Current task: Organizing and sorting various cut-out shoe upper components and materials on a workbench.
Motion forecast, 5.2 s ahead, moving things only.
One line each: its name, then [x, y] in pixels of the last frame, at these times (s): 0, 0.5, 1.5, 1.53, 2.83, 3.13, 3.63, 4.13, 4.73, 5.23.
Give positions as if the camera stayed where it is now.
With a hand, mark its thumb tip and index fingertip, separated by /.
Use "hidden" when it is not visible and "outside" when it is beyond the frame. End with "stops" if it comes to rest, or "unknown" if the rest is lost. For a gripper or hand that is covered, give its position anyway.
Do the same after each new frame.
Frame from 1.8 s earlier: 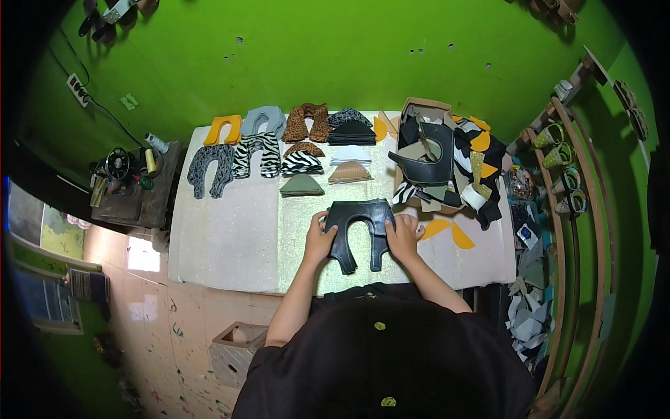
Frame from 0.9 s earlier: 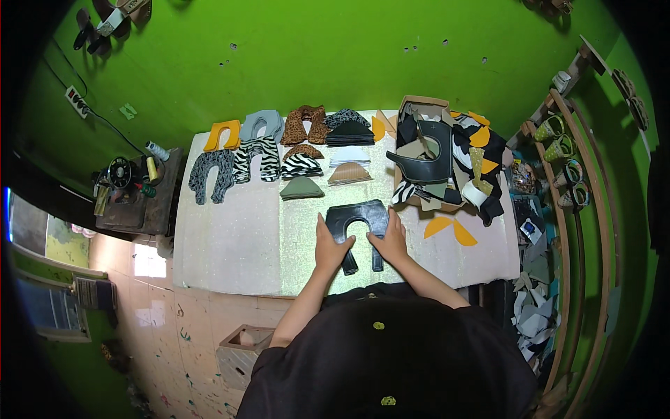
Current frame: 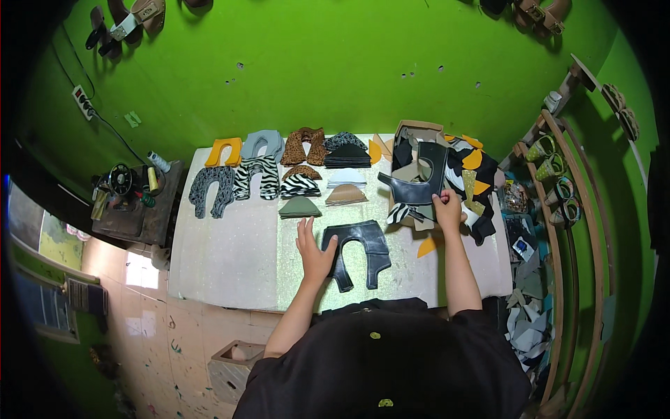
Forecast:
single black leather shoe upper: [423, 182] [420, 185] [341, 202] [341, 205] [353, 236] [352, 236] [363, 225] stops
bunch of mixed fabric cutouts: [415, 212] [415, 212] [415, 212] [415, 212] [415, 212] [415, 212] [415, 212] [442, 165] [447, 152] [446, 142]
left hand: [335, 239]/[311, 220] [332, 231]/[309, 212] [310, 226]/[308, 222] [313, 227]/[310, 223] [331, 247]/[320, 244] [333, 247]/[322, 231] [357, 237]/[346, 214] [406, 206]/[404, 185] [409, 219]/[409, 210] [410, 219]/[406, 202]
right hand: [432, 198]/[440, 198] [443, 175]/[446, 170] [449, 178]/[458, 158] [435, 186]/[444, 163] [380, 244]/[384, 243] [378, 247]/[381, 236] [409, 225]/[420, 209] [416, 225]/[412, 211] [406, 183]/[411, 165] [422, 209]/[412, 201]

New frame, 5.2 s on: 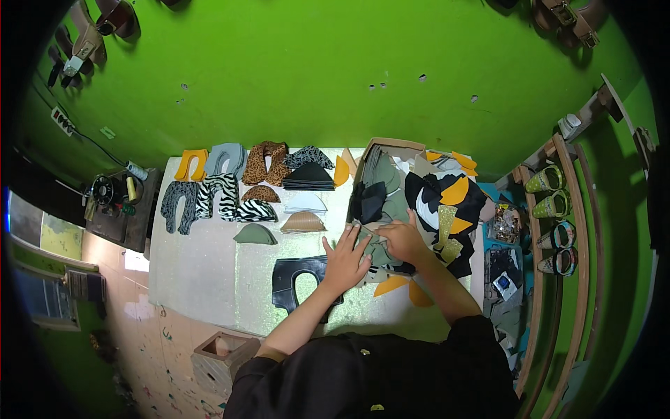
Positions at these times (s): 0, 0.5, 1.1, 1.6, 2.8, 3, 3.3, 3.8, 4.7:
small light gray cutout: hidden hidden hidden hidden [335, 262] [335, 262] [336, 258] [368, 250] hidden
bunch of mixed fabric cutouts: [383, 222] [378, 236] [377, 208] [382, 240] [388, 208] [387, 207] [387, 207] [388, 239] [385, 229]
left hand: [369, 258]/[367, 237] [352, 250]/[351, 233] [357, 263]/[356, 248] [355, 260]/[358, 240] [336, 216]/[324, 197] [325, 261]/[323, 241] [325, 268]/[326, 267] [344, 257]/[338, 234] [297, 279]/[276, 277]
right hand: [387, 243]/[377, 234] [374, 243]/[372, 226] [388, 224]/[381, 197] [396, 252]/[384, 236] [394, 193]/[400, 181] [395, 194]/[401, 181] [399, 197]/[403, 181] [409, 236]/[404, 215] [329, 283]/[345, 269]

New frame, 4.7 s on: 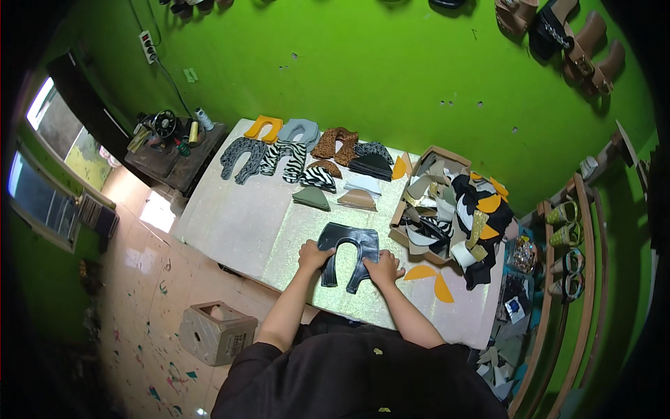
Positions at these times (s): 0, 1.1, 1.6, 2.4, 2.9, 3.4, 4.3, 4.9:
stack of black leather shoe uppers: [349, 243] [262, 211] [265, 193] stops
left hand: [334, 252]/[313, 247] [258, 219]/[256, 211] [262, 200]/[257, 191] [258, 199]/[259, 186] [326, 234]/[331, 219] [392, 250]/[401, 234] [400, 243]/[402, 227] [397, 242]/[398, 236]
right hand: [363, 262]/[380, 255] [289, 236]/[306, 222] [289, 215]/[300, 209] [283, 227]/[289, 211] [385, 239]/[387, 231] [493, 156]/[495, 148] [435, 235]/[436, 227] [438, 231]/[438, 226]

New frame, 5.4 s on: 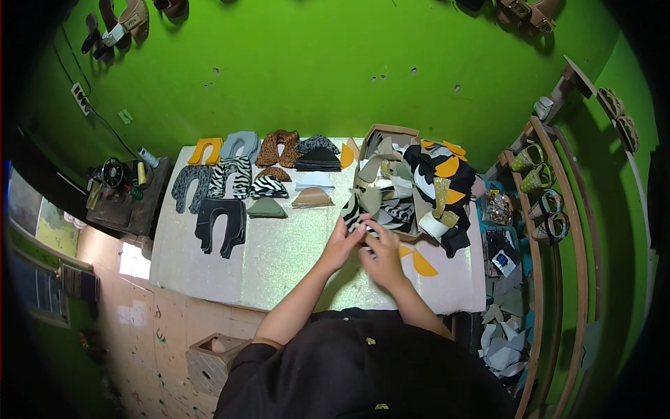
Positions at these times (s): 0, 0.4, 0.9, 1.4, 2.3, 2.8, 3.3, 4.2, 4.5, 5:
zebra-print shoe upper: [354, 216] [324, 256] [301, 246] [307, 242] [324, 256] [329, 261] [325, 269] stops
zebra-print shoe upper: [397, 215] [397, 215] [397, 215] [397, 215] [397, 215] [384, 211] [389, 212] [363, 212] [324, 242] [324, 261]
gray-green half-moon cutout: hidden [337, 273] [332, 300] [342, 276] hidden hidden hidden hidden hidden hidden
left hand: [359, 224]/[361, 213] [321, 264]/[325, 263] [289, 254]/[276, 244] [316, 263]/[299, 239] [321, 272]/[315, 257] [328, 258]/[329, 247] [337, 240]/[339, 232] [351, 220]/[351, 205] [321, 250]/[328, 256] [302, 260]/[299, 263]
right hand: [366, 248]/[364, 229] [350, 276]/[363, 228] [342, 288]/[341, 274] [350, 276]/[351, 270] [336, 275]/[333, 261] [398, 220]/[398, 210] [409, 198]/[413, 197] [370, 223]/[374, 217] [332, 259]/[339, 233] [334, 259]/[338, 244]

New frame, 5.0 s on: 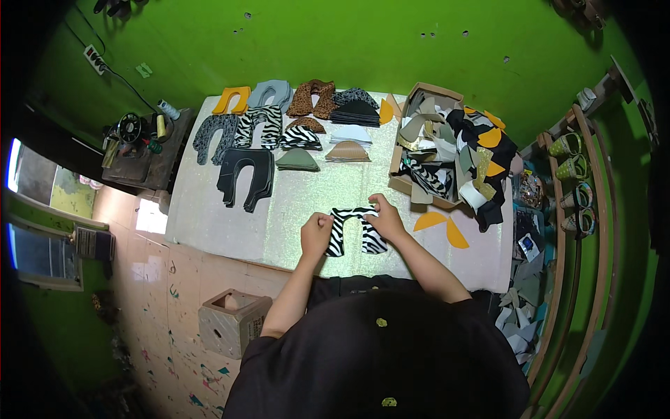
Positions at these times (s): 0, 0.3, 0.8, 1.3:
left hand: [330, 218]/[327, 221] [328, 221]/[323, 223] [332, 214]/[330, 204] [361, 203]/[359, 193]
right hand: [364, 219]/[370, 204] [362, 219]/[364, 209] [416, 184]/[418, 176] [425, 179]/[430, 177]

